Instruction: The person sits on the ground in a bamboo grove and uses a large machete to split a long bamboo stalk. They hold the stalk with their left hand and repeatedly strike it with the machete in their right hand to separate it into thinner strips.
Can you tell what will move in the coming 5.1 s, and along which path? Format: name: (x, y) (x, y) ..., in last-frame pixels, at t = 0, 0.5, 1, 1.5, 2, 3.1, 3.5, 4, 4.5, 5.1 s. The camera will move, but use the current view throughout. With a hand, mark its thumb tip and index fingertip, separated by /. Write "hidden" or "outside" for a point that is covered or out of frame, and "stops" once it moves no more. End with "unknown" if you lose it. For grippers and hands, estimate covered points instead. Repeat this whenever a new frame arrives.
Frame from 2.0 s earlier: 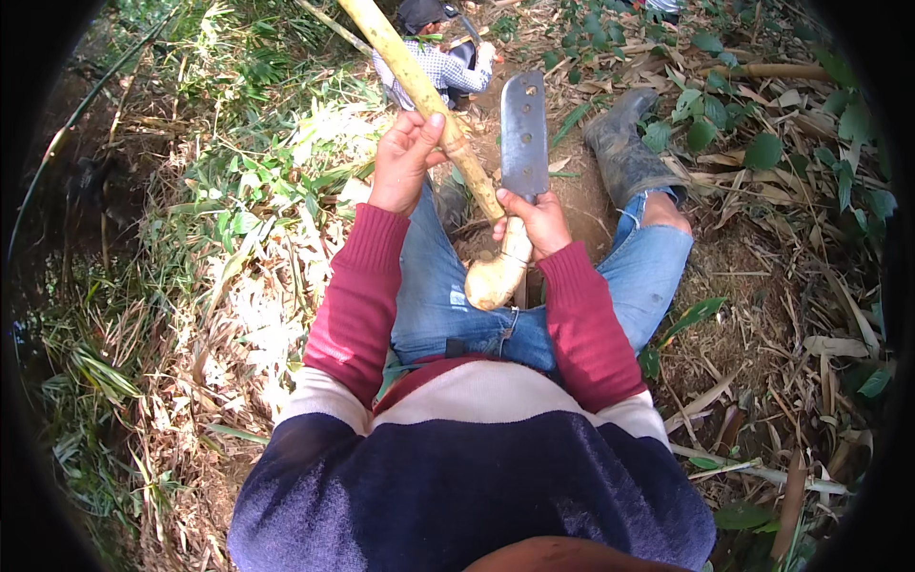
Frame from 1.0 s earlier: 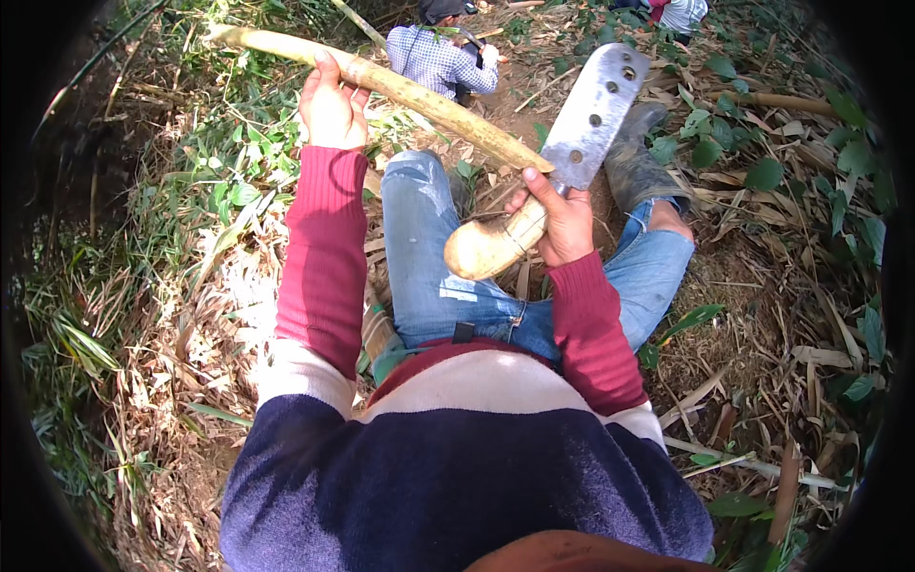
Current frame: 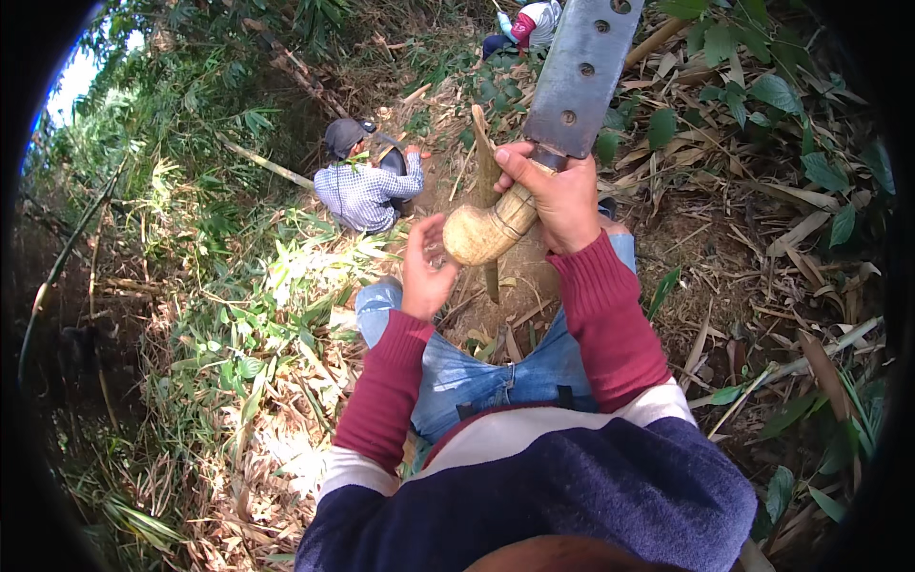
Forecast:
machete with wooden handle: (562, 133) (544, 88) (370, 188) (511, 159) (467, 271) (480, 214) (463, 224) (469, 184) (474, 200) (481, 224)
split bamboo piece: (488, 193) (398, 192) (348, 264) (415, 323) (390, 297) (407, 310) (394, 251) (391, 196) (371, 165) (374, 165)
left hand: (465, 251)/(450, 225) (390, 182)/(408, 175) (349, 212)/(364, 208) (415, 320)/(428, 304) (382, 267)/(379, 241) (396, 266)/(404, 246) (368, 217)/(380, 194) (359, 158)/(382, 143) (336, 124)/(348, 103) (336, 137)/(358, 117)
right hand: (501, 156)/(510, 149) (507, 125)/(511, 122) (443, 184)/(414, 154) (518, 178)/(528, 161) (470, 284)/(469, 289) (476, 221)/(478, 226) (463, 232)/(463, 244) (475, 204)/(478, 212) (494, 218)/(500, 217) (494, 242)/(493, 258)

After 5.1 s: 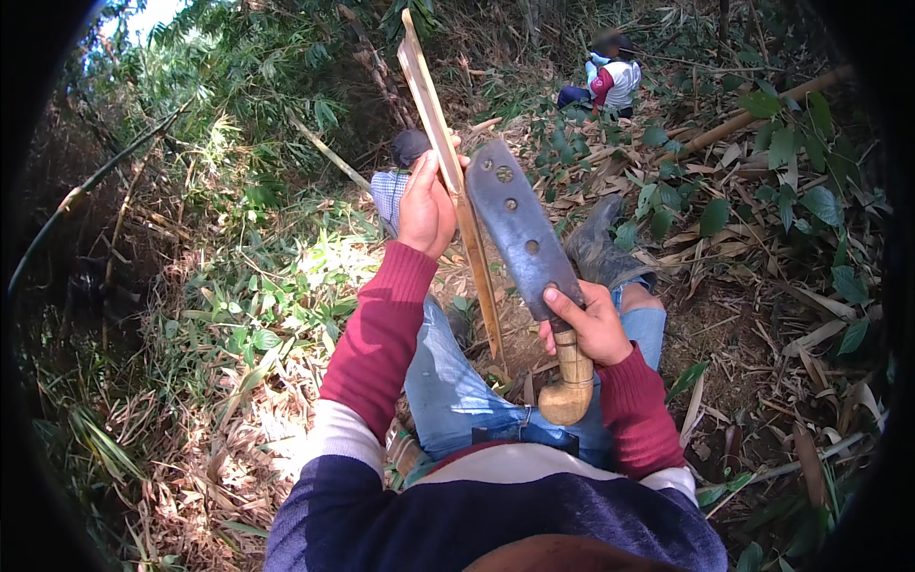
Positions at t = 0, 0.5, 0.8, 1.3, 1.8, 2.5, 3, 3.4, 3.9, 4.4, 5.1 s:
machete with wooden handle: (543, 272) (572, 265) (577, 263) (596, 267) (626, 265) (497, 335) (554, 262) (504, 316) (579, 242) (502, 333) (573, 314)
split bamboo piece: (456, 189) (443, 199) (446, 194) (447, 226) (482, 286) (465, 355) (472, 357) (473, 343) (470, 344) (481, 360) (551, 333)
left hand: (428, 152)/(452, 139) (434, 161)/(447, 177) (430, 159)/(452, 165) (449, 190)/(455, 165) (475, 299)/(494, 297) (463, 360)/(467, 380) (461, 386)/(467, 407) (470, 351)/(476, 374) (463, 372)/(469, 393) (477, 358)/(482, 380) (548, 340)/(546, 360)
right hand: (551, 291)/(545, 304) (578, 282)/(569, 292) (577, 278)/(571, 285) (588, 281)/(586, 274) (606, 274)/(604, 272) (533, 335)/(537, 313) (577, 292)/(588, 266) (547, 303)/(545, 292) (601, 273)/(614, 255) (542, 323)/(546, 305) (606, 325)/(614, 304)

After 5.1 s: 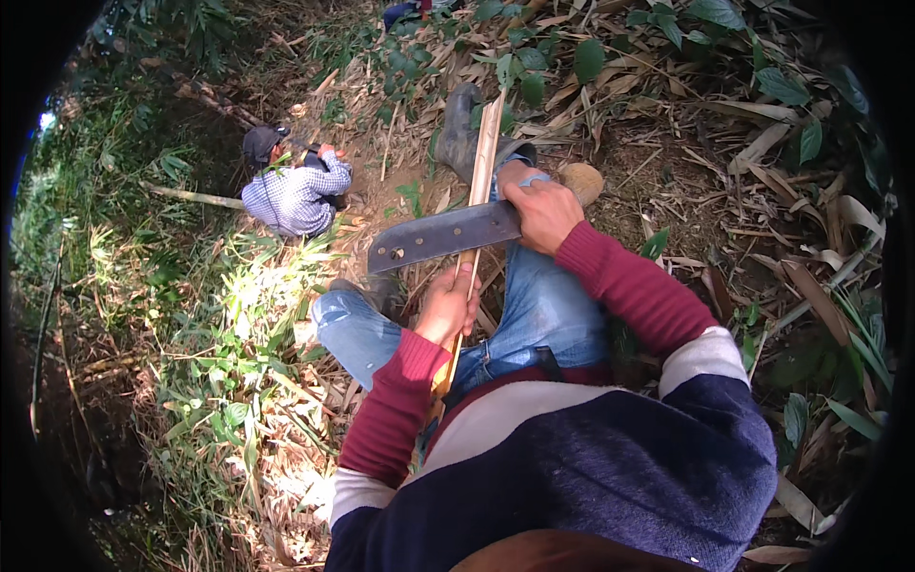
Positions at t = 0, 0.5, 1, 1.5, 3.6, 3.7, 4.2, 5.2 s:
machete with wooden handle: (480, 226) (469, 265) (452, 254) (462, 230) (450, 212) (452, 168) (470, 87) (434, 191)
split bamboo piece: (467, 257) (450, 300) (441, 306) (442, 283) (425, 254) (424, 241) (430, 235) (422, 230)
left hand: (468, 266)/(477, 287) (452, 300)/(463, 318) (442, 295)/(450, 311) (442, 277)/(452, 294) (423, 271)/(434, 295) (420, 271)/(433, 295) (426, 268)/(439, 295) (423, 250)/(433, 267)
right hand: (521, 220)/(518, 196) (508, 260)/(504, 235) (484, 249)/(477, 236) (492, 231)/(492, 216) (500, 181)/(493, 153) (499, 162)/(492, 135) (504, 114)/(511, 91) (474, 188)/(476, 161)

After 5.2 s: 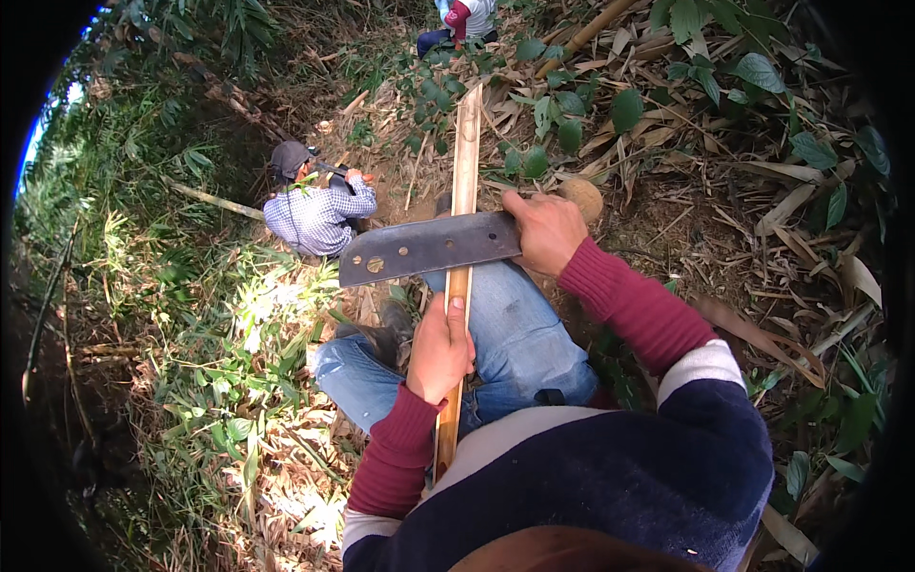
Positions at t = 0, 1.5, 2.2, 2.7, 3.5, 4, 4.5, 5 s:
machete with wooden handle: (472, 239) (490, 203) (490, 198) (498, 164) (506, 116) (510, 157) (484, 219) (499, 201)
split bamboo piece: (459, 279) (472, 263) (474, 274) (474, 269) (471, 276) (471, 275) (473, 274) (475, 267)
left hand: (459, 300)/(466, 316) (468, 307)/(473, 326) (469, 324)/(463, 336) (469, 319)/(467, 336) (469, 317)/(478, 340) (470, 309)/(476, 331) (471, 302)/(475, 323) (472, 301)/(479, 322)
right hand: (512, 238)/(517, 212) (533, 185)/(536, 158) (531, 206)/(536, 182) (532, 186)/(542, 162) (540, 141)/(548, 122) (544, 191)/(553, 164) (523, 240)/(533, 211) (537, 227)/(545, 197)

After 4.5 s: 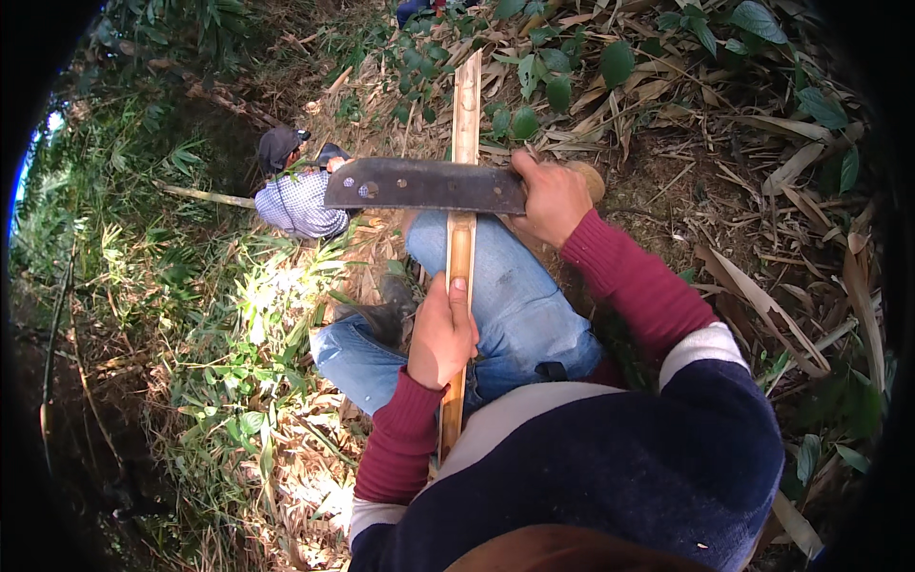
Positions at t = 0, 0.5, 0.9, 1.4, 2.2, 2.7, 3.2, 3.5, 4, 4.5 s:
machete with wooden handle: (469, 187) (483, 167) (488, 131) (483, 128) (469, 245) (465, 152) (478, 72) (508, 63) (479, 189) (485, 155)
split bamboo piece: (460, 246) (462, 239) (461, 244) (459, 248) (462, 280) (460, 260) (457, 240) (474, 254) (466, 246) (474, 247)
right hand: (513, 205)/(520, 174) (526, 191)/(533, 158) (529, 148)/(535, 122) (525, 145)/(528, 115) (511, 239)/(517, 211) (511, 162)/(510, 131) (509, 86)/(516, 69) (523, 95)/(540, 93) (512, 208)/(523, 191) (526, 176)/(536, 155)

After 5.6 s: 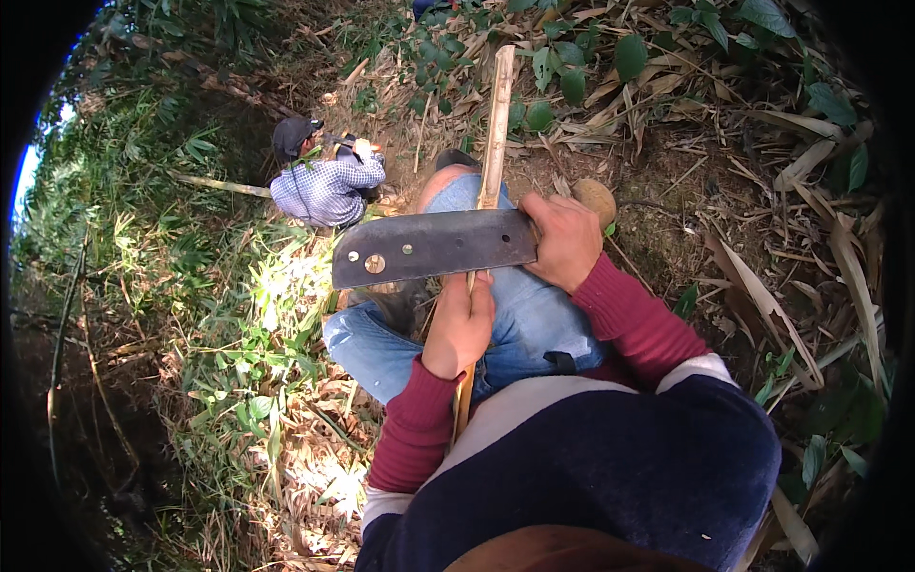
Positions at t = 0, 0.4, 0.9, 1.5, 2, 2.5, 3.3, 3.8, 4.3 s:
machete with wooden handle: (479, 240) (509, 129) (562, 96) (518, 128) (537, 115) (505, 142) (490, 217) (500, 85) (573, 42)
split bamboo piece: (485, 206) (483, 237) (491, 234) (487, 240) (482, 235) (483, 237) (482, 253) (478, 236) (480, 231)
right hand: (517, 233)/(530, 210) (549, 154)/(557, 131) (573, 133)/(585, 132) (553, 157)/(565, 136) (557, 148)/(569, 142) (544, 163)/(554, 140) (531, 215)/(544, 196) (531, 109)/(539, 86) (567, 51)/(563, 60)

